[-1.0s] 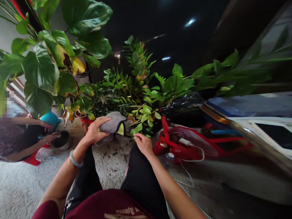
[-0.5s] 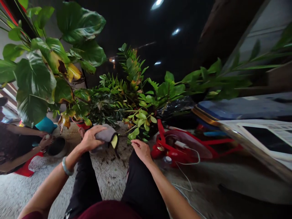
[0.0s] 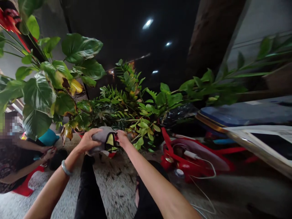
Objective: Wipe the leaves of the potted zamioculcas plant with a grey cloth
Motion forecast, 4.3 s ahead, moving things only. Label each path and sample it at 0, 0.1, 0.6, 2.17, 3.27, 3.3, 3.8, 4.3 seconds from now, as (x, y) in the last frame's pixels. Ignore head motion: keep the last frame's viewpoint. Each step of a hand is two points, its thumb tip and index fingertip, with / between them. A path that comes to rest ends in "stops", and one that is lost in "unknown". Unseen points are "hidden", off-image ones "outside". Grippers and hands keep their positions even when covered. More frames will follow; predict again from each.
grey cloth: (104, 137) (97, 126) (102, 123) (108, 142) (107, 143) (106, 138) (106, 142) (104, 143)
left hand: (100, 141)/(102, 129) (95, 129)/(95, 118) (100, 127)/(101, 116) (103, 147)/(107, 135) (104, 150)/(106, 137) (103, 145)/(104, 133) (102, 148)/(105, 136) (102, 149)/(102, 138)
right hand: (112, 130)/(114, 132) (112, 131)/(114, 133) (112, 137)/(113, 136) unknown

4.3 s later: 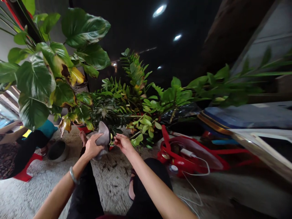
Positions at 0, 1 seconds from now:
grey cloth: (104, 137) (113, 133)
left hand: (101, 143)/(102, 132) (111, 147)/(110, 132)
right hand: (114, 135)/(116, 134) (109, 144)/(110, 138)

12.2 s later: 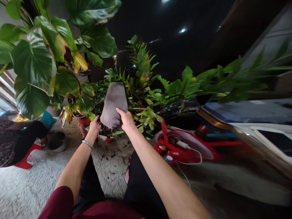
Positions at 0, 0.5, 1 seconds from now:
grey cloth: (115, 105) (111, 105) (120, 147)
left hand: (98, 116)/(99, 116) (100, 120)/(102, 121) (107, 130)/(107, 131)
right hand: (116, 111)/(116, 111) (113, 112)/(114, 111) (122, 143)/(121, 142)

